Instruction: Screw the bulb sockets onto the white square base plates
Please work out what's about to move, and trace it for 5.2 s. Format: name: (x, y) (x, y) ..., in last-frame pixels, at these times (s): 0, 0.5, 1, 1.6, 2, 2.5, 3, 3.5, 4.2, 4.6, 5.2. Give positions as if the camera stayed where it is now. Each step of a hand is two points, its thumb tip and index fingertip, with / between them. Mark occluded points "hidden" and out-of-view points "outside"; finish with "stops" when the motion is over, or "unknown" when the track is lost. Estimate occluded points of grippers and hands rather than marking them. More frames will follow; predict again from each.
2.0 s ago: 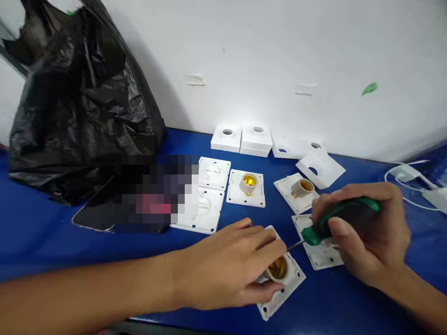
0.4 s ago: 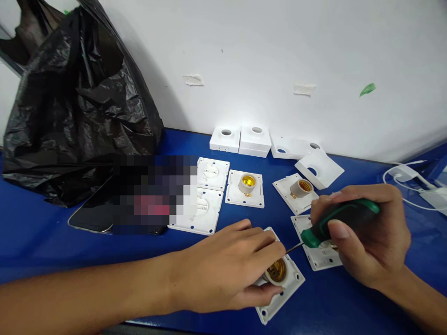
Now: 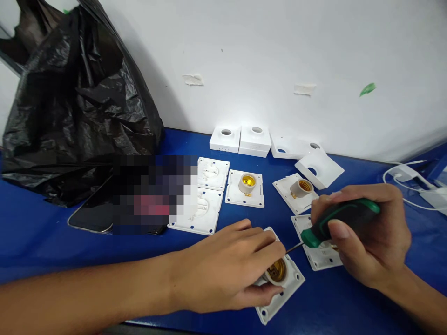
green and black screwdriver: (335, 223) (335, 222) (334, 221) (330, 220) (327, 218) (323, 216) (322, 215) (322, 215) (321, 213) (320, 213) (316, 213)
right hand: (317, 223)/(333, 204) (318, 225)/(336, 206) (318, 223)/(335, 204) (314, 219)/(331, 200) (315, 220)/(330, 199) (310, 219)/(323, 195) (308, 217)/(319, 195) (309, 216)/(322, 194) (306, 217)/(318, 192) (305, 216)/(317, 192) (301, 216)/(311, 192)

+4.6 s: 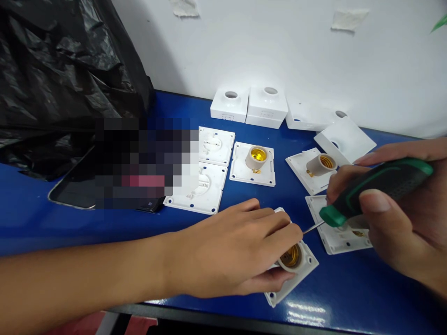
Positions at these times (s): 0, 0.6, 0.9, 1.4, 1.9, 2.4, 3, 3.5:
green and black screwdriver: (367, 194) (359, 193) (357, 191) (356, 192) (356, 195) (369, 204) hidden outside
right hand: (338, 197)/(370, 163) (330, 197)/(358, 164) (331, 196)/(353, 163) (333, 195)/(354, 164) (336, 198)/(357, 167) (342, 206)/(369, 174) unknown

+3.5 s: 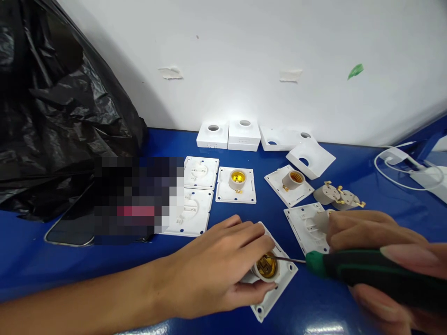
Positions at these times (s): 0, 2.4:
left hand: (274, 286)/(274, 257) (274, 289)/(266, 262)

